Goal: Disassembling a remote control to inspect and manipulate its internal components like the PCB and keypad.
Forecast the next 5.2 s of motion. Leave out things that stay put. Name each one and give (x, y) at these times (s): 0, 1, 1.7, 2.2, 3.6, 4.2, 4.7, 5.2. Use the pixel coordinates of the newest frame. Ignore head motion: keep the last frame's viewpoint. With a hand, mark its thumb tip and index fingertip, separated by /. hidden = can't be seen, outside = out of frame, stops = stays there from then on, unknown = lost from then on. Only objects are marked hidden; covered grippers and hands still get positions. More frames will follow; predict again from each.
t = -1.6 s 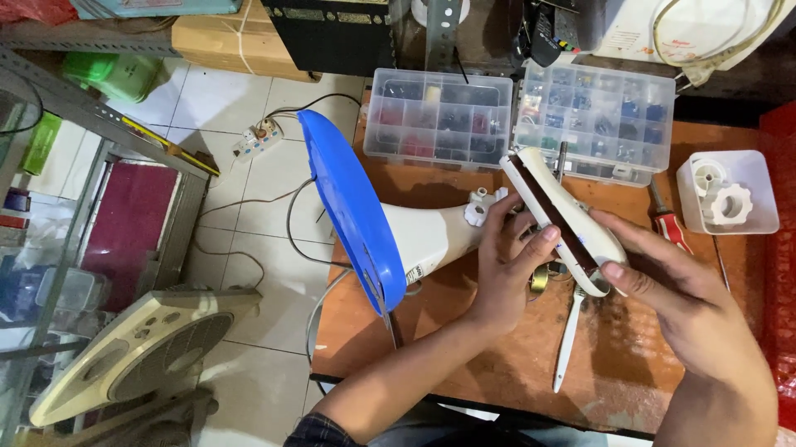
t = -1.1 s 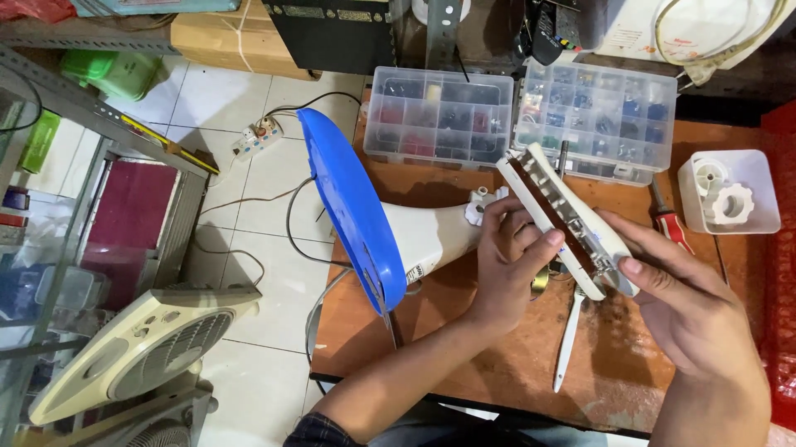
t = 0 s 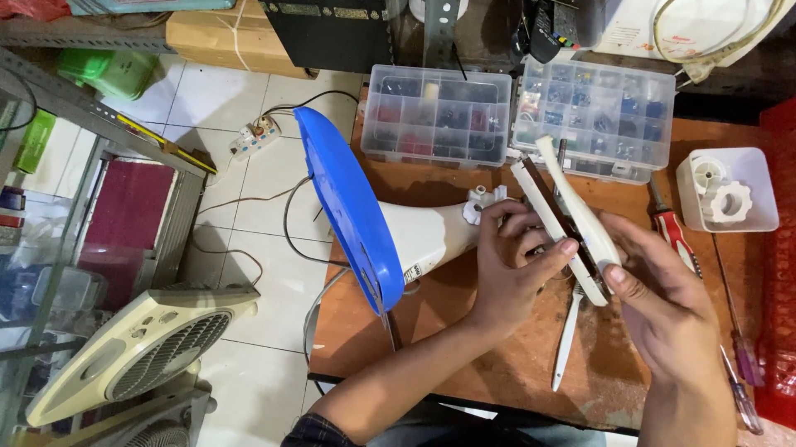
white remote back shell: (580, 209) (575, 233) (582, 241) (566, 242) (573, 275) stops
white remote front shell with keypad: (556, 233) (556, 239) (565, 246) (551, 245) (557, 282) (594, 270) (591, 257) (605, 246)
green remote circuit board: (557, 209) hidden hidden hidden hidden hidden hidden (589, 267)
left hand: (568, 248)/(528, 214) (571, 269)/(574, 219) (585, 271)/(580, 220) (540, 250)/(496, 175) (541, 273)/(519, 221) (567, 266)/(545, 187) (555, 246)/(535, 185) (542, 246)/(538, 190)
right hand: (610, 278)/(607, 218) (602, 300)/(600, 248) (571, 294)/(608, 224) (578, 283)/(592, 244) (569, 316)/(594, 264) (629, 280)/(584, 269) (617, 313)/(636, 266) (658, 288)/(658, 258)

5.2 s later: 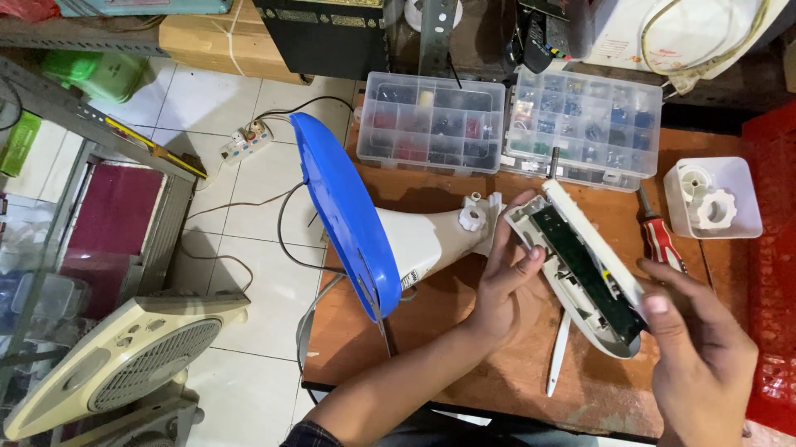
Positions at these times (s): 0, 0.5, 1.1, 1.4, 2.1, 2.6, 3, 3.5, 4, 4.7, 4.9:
white remote back shell: (562, 281) (556, 285) (551, 288) (547, 283) (545, 281) (547, 274) (547, 275) (557, 274) (560, 276) (555, 272) (549, 274)
white remote front shell with keypad: (599, 252) (686, 235) (669, 274) (681, 287) (676, 346) (675, 318) (681, 312) (704, 289) (703, 273) (695, 278) (689, 281)
green remote circuit board: (585, 273) (578, 277) (571, 284) (569, 279) (565, 270) (568, 270) (569, 268) (580, 268) (589, 268) (573, 265) (565, 263)
right hand: (652, 294)/(651, 265) (726, 302)/(651, 245) (678, 327)/(631, 264) (596, 359)/(614, 291) (590, 349)/(609, 324) (585, 339)/(608, 297) (584, 339)/(610, 301) (618, 349)/(641, 286) (642, 331)/(651, 271) (606, 335)/(630, 275) (598, 333)/(647, 240)

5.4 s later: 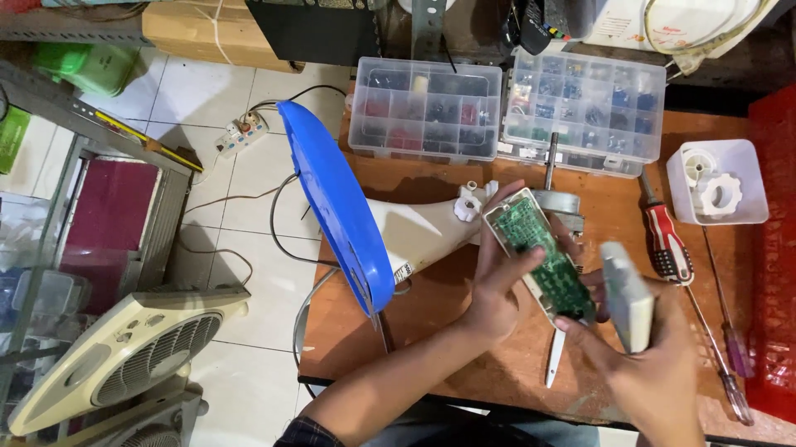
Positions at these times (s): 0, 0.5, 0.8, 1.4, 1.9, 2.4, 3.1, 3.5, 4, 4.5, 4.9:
white remote back shell: (532, 266) (525, 273) (525, 272) (527, 273) (528, 274) (529, 273) (528, 273) (520, 273) (514, 271) (512, 267) (513, 262)
white remote front shell with keypad: (627, 298) (624, 282) (621, 282) (618, 283) (623, 278) (619, 269) (628, 277) (564, 258) (542, 257) (534, 257) (525, 260)
green remote circuit board: (539, 260) (531, 262) (532, 262) (533, 267) (534, 268) (534, 270) (534, 268) (529, 263) (515, 271) hidden hidden
left hand: (541, 255)/(526, 188) (529, 247)/(526, 194) (534, 242)/(530, 193) (528, 236)/(546, 209) (533, 234)/(551, 209) (527, 239)/(539, 225) (504, 222)/(543, 236) (485, 224)/(526, 220) (495, 234)/(527, 223) (484, 222)/(543, 214) (477, 225)/(509, 186)
right hand: (562, 327)/(614, 303) (551, 321)/(574, 286) (545, 321)/(569, 287) (553, 316)/(576, 317) (553, 314)/(564, 304) (599, 298)/(597, 260) (657, 295)/(617, 266) (565, 300)/(587, 269) (528, 300)/(576, 260) (522, 294)/(565, 259) (522, 312)/(553, 251)

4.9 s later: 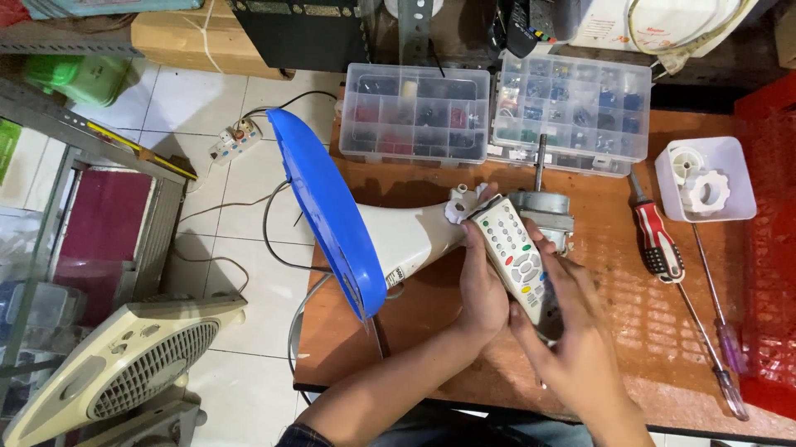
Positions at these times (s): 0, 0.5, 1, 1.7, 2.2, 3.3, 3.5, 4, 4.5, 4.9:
white remote back shell: (504, 263) (511, 270) (514, 270) (542, 256) (540, 254) (547, 251) (550, 251) (565, 254) (556, 260) (562, 271)
white remote front shell with keypad: (516, 261) (519, 264) (524, 263) (553, 245) (554, 243) (558, 242) (560, 242) (573, 242) (565, 251) (571, 260)
left hand: (468, 227)/(498, 188) (472, 232)/(509, 205) (486, 222)/(509, 203) (527, 226)/(547, 190) (534, 227)/(548, 194) (542, 225)/(551, 198) (545, 231)/(551, 194) (556, 252)/(556, 222) (537, 238)/(545, 208) (558, 269)/(563, 237)
right hand: (514, 313)/(544, 251) (518, 317)/(550, 278) (519, 336)/(551, 272) (551, 312)/(581, 260) (578, 315)/(580, 269) (551, 311)/(585, 264) (555, 309)/(590, 265) (584, 317)/(616, 287) (582, 322)/(601, 282) (575, 313)/(591, 281)

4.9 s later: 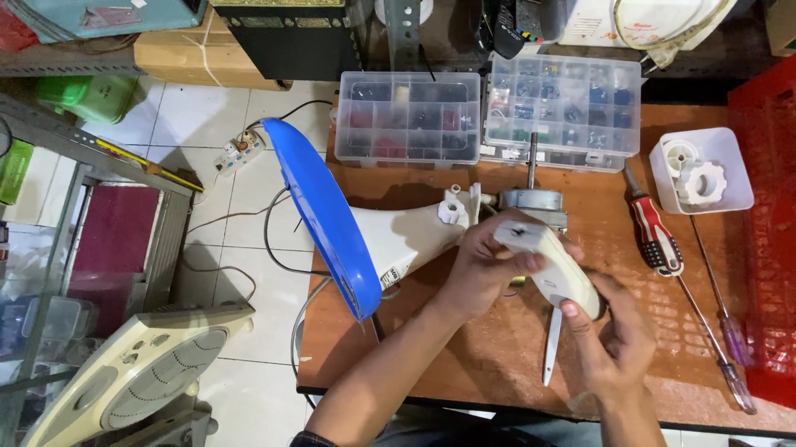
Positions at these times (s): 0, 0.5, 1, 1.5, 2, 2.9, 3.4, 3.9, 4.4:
white remote back shell: (551, 266) (583, 306) (591, 312) (542, 276) (559, 252) (552, 256) (541, 257) stops
white remote front shell with keypad: (560, 255) (583, 293) (590, 298) (530, 268) (572, 243) (600, 232) (634, 232) (626, 250) (604, 252)
green remote circuit board: hidden hidden hidden hidden hidden (564, 237) (564, 262) (552, 271) (547, 267)
left hand: (544, 264)/(549, 232) (585, 316)/(586, 277) (564, 302)/(590, 284) (514, 242)/(532, 218) (575, 274)/(578, 234) (551, 265)/(556, 256) (545, 252)/(569, 211) (535, 241)/(559, 232) (532, 239)/(553, 228)
right hand: (567, 308)/(583, 275) (570, 314)/(594, 276) (584, 321)/(597, 284) (567, 311)/(549, 291) (573, 290)/(591, 250) (599, 291)/(615, 255) (663, 265)/(609, 232) (639, 264)/(610, 261) (612, 275)/(653, 244)

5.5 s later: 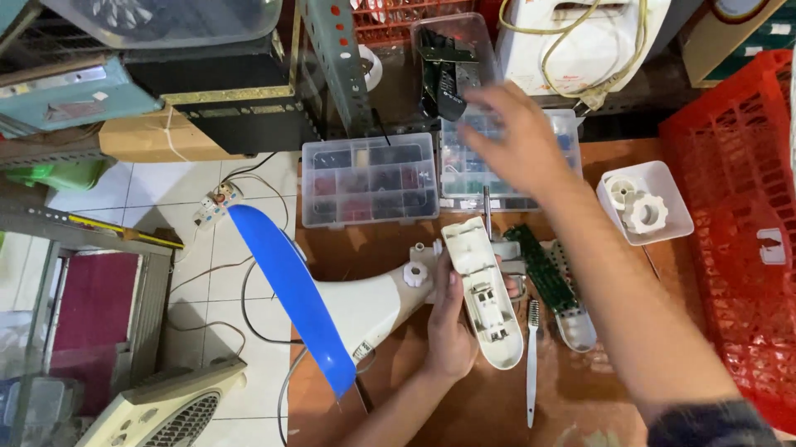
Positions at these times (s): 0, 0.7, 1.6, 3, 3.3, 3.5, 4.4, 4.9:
white remote back shell: (483, 293) (482, 291) (483, 293) (480, 290) (482, 292) (480, 290) (483, 294) (464, 288)
dark green spare circuit board: (448, 55) (448, 39) (541, 217) (523, 320) (522, 314) (521, 314) (527, 313) (610, 295)
right hand: (459, 130)/(460, 96) (460, 59)/(458, 27) (563, 234)/(579, 227) (533, 363)/(538, 319) (523, 371)/(540, 305) (523, 370)/(537, 305) (513, 344)/(537, 292) (608, 335)/(625, 297)

